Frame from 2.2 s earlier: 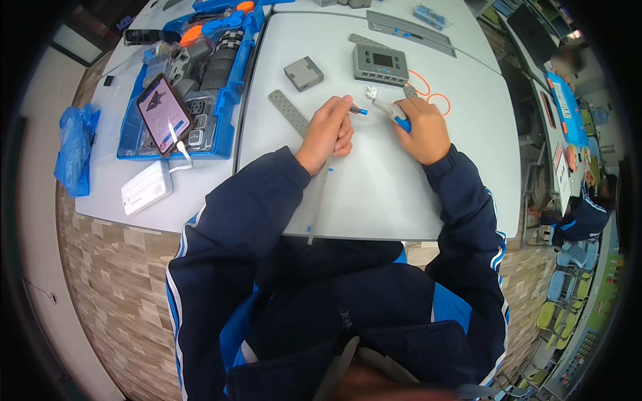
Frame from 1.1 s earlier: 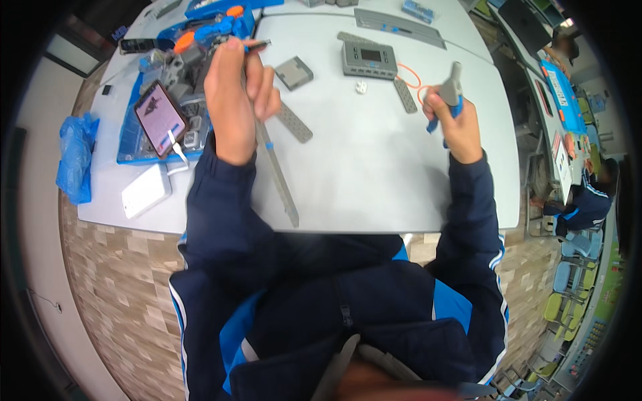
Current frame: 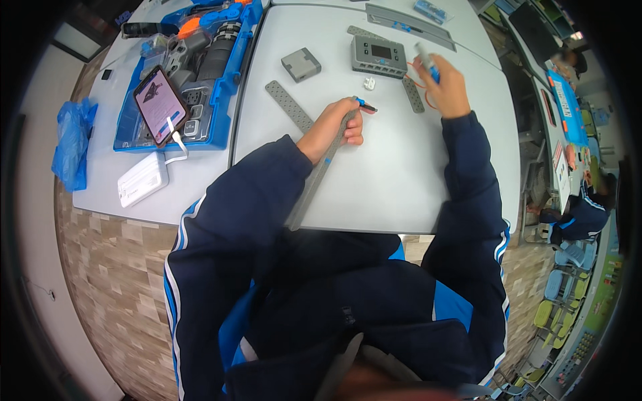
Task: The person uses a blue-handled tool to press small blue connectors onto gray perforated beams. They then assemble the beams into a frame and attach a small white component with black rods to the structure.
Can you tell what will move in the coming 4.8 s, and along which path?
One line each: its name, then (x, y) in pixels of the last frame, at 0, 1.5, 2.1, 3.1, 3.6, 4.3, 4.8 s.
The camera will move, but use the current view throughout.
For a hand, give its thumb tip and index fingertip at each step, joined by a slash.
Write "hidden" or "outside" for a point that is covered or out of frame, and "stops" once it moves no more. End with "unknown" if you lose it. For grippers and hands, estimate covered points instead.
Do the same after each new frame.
gray pliers with blue handles: (428, 64) (394, 130) (430, 112) (396, 111) (417, 107) (393, 124) (386, 131)
long gray perforated beam: (325, 163) (338, 180) (310, 158) (328, 181) (320, 175) (298, 173) (297, 175)
short black rod: (368, 107) (378, 118) (348, 72) (356, 112) (343, 102) (345, 124) (343, 129)
small blue connector pin: (360, 101) (382, 110) (401, 100) (372, 111) (363, 100) (357, 128) (352, 135)
small blue connector pin: (328, 160) (344, 178) (315, 159) (328, 182) (318, 177) (294, 180) (294, 182)
left hand: (356, 100)/(353, 116) (375, 105)/(387, 118) (325, 54)/(357, 66) (376, 117)/(375, 114) (369, 110)/(365, 105) (353, 135)/(350, 131) (351, 140)/(348, 133)
right hand: (417, 68)/(420, 60) (396, 127)/(391, 111) (402, 108)/(410, 105) (385, 113)/(372, 120) (406, 113)/(398, 97) (407, 126)/(389, 99) (396, 134)/(385, 110)

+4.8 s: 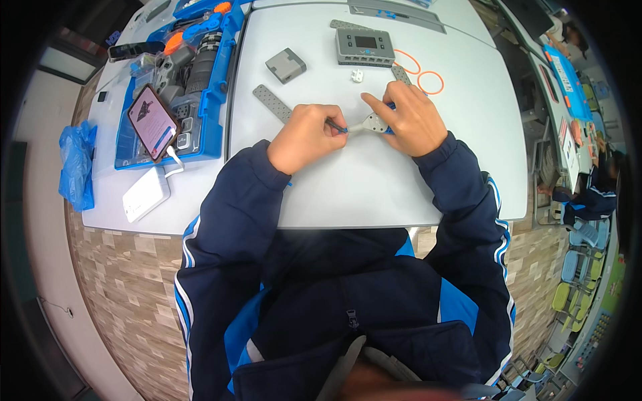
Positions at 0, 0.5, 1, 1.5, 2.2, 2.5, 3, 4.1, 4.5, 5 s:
gray pliers with blue handles: (378, 122) (388, 123) (448, 93) (438, 62) (429, 7) outside (427, 8) (378, 78) (386, 50) (411, 17)
long gray perforated beam: (292, 176) (286, 181) (276, 179) (301, 181) (304, 183) (304, 179) (303, 178) (320, 177) (317, 174) (327, 170)
short black rod: (334, 125) (338, 120) (312, 108) (345, 128) (346, 132) (347, 127) (346, 126) (337, 107) (336, 104) (346, 106)
small blue connector pin: (344, 130) (356, 122) (428, 83) (420, 46) hidden hidden hidden hidden hidden hidden
small blue connector pin: (290, 183) (284, 183) (274, 182) (300, 183) (303, 186) (303, 181) (303, 180) (317, 178) (315, 175) (326, 170)
left hand: (343, 135)/(340, 129) (358, 130)/(346, 129) (346, 115)/(336, 118) (360, 137)/(352, 139) (363, 141)/(357, 142) (363, 136)/(357, 138) (362, 135)/(358, 136) (351, 104)/(360, 110) (347, 102)/(358, 103) (341, 105)/(358, 102)
right hand: (390, 124)/(375, 101) (393, 125)/(398, 114) (426, 97)/(435, 87) (434, 63)/(442, 61) (418, 14)/(419, 14) (415, 3)/(415, 0) (420, 12)/(420, 11) (363, 93)/(358, 76) (370, 61)/(369, 55) (413, 19)/(414, 9)

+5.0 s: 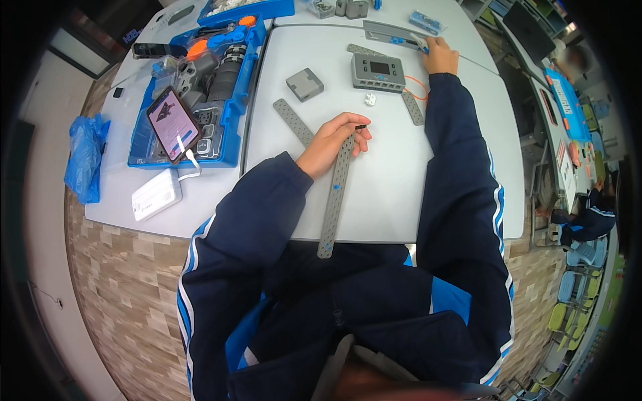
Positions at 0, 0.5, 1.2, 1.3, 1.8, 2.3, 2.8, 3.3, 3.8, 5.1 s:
gray pliers with blue handles: (421, 44) (373, 125) (374, 140) (380, 133) (397, 139) (446, 71) (440, 46) (368, 153) (365, 148) (385, 122)
long gray perforated beam: (337, 186) (335, 188) (343, 190) (346, 190) (351, 195) (348, 189) (346, 177) (339, 163) (344, 162) (367, 104)
short black rod: (359, 127) (359, 127) (358, 127) (359, 126) (370, 133) (430, 73) hidden hidden hidden hidden
small blue connector pin: (336, 186) (337, 187) (345, 189) (348, 189) (353, 195) (349, 188) (347, 176) (340, 162) (343, 160) (367, 109)
left hand: (354, 126)/(370, 124) (351, 116)/(367, 128) (351, 112)/(358, 135) (353, 115)/(359, 137) (351, 123)/(355, 137) (349, 117)/(355, 133) (328, 100)/(342, 116) (312, 91)/(325, 106) (313, 90)/(330, 104) (348, 130)/(366, 99)
right hand: (423, 45)/(425, 37) (356, 131)/(363, 122) (385, 130)/(370, 125) (387, 134)/(373, 125) (391, 135)/(389, 127) (437, 75)/(437, 72) (435, 49)/(436, 32) (346, 167)/(352, 159) (350, 175)/(355, 152) (383, 132)/(396, 123)

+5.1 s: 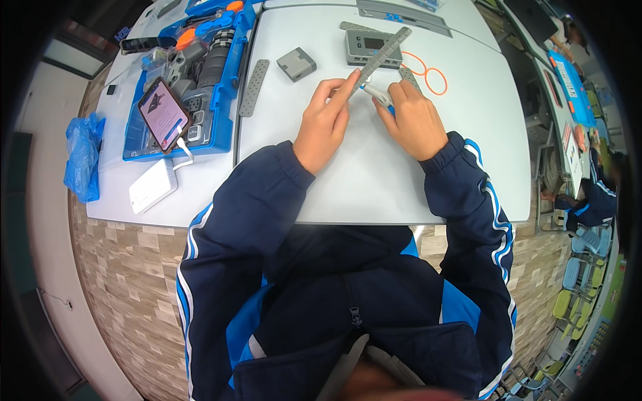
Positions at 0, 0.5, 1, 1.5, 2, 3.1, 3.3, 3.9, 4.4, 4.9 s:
gray pliers with blue handles: (382, 98) (381, 102) (381, 103) (380, 103) (397, 133) (387, 118) (385, 118) (389, 118) (393, 125) (384, 96)
long gray perforated beam: (361, 80) (362, 82) (362, 85) (365, 74) (220, 8) (374, 90) (376, 91) (381, 87) (326, 51) (367, 70)
small blue connector pin: (362, 85) (363, 89) hidden hidden hidden (371, 98) (372, 98) (375, 97) (325, 54) (364, 78)
left hand: (343, 108)/(360, 74) (344, 108)/(362, 75) (346, 108)/(363, 76) (350, 95)/(362, 69) (294, 43)/(297, 23) (357, 113)/(364, 98) (352, 112)/(362, 99) (356, 103)/(362, 93) (323, 77)/(317, 62) (344, 91)/(355, 76)
right hand: (380, 109)/(394, 99) (376, 111)/(390, 103) (376, 110)/(390, 103) (367, 106)/(385, 113) (374, 127)/(389, 156) (374, 123)/(381, 119) (373, 121)/(386, 116) (370, 123)/(381, 144) (374, 125)/(385, 140) (371, 105)/(378, 96)

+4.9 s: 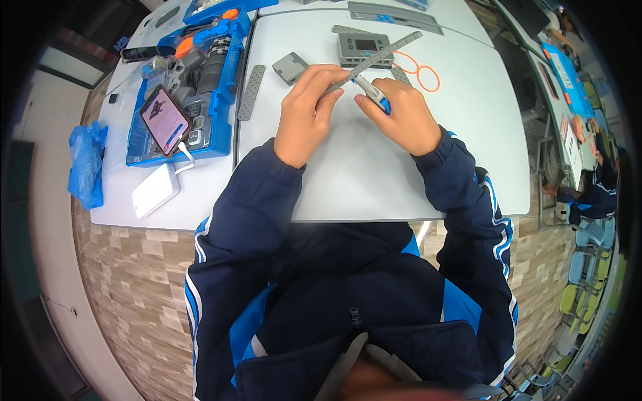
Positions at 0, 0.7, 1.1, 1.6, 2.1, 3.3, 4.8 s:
gray pliers with blue handles: (375, 94) (377, 100) (386, 94) (387, 93) (389, 90) (383, 90) (352, 89)
long gray perforated beam: (357, 70) (365, 76) (371, 74) (370, 76) (346, 58) (323, 75) (281, 65)
small blue connector pin: (354, 78) (365, 79) (370, 80) (371, 80) (374, 71) hidden hidden
left hand: (336, 91)/(346, 77) (342, 96)/(355, 81) (356, 94)/(360, 80) (362, 91)/(366, 78) (334, 79)/(333, 62) (345, 84)/(354, 96) (323, 66)/(334, 66)
right hand: (363, 103)/(370, 95) (358, 105)/(376, 115) (374, 97)/(389, 94) (375, 97)/(388, 89) (372, 92)/(385, 97) (357, 94)/(362, 88) (346, 104)/(355, 90)

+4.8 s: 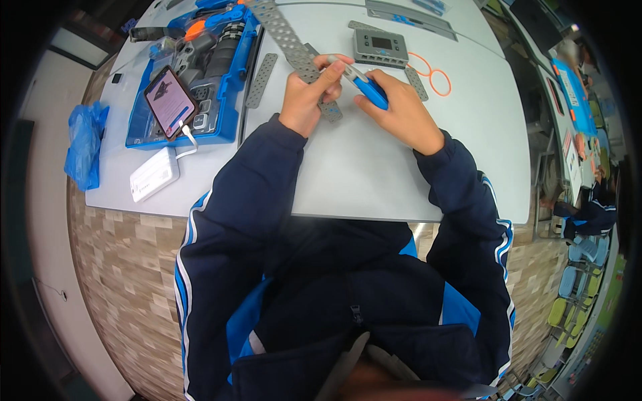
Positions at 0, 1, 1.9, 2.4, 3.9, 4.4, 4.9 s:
gray pliers with blue handles: (366, 85) (370, 112) (360, 126) (363, 124) (430, 114) (374, 130) (364, 134)
long gray perforated beam: (297, 54) (300, 75) (307, 78) (306, 78) (306, 73) (313, 79) (316, 84)
left hand: (340, 59)/(351, 61) (315, 55)/(302, 81) (330, 66)/(314, 81) (329, 68)/(315, 80) (327, 71)/(308, 81) (338, 79)/(322, 91) (339, 83)/(322, 96)
right hand: (359, 100)/(369, 87) (380, 124)/(376, 100) (376, 129)/(366, 109) (381, 126)/(369, 107) (430, 112)/(438, 103) (381, 137)/(385, 119) (372, 141)/(377, 125)

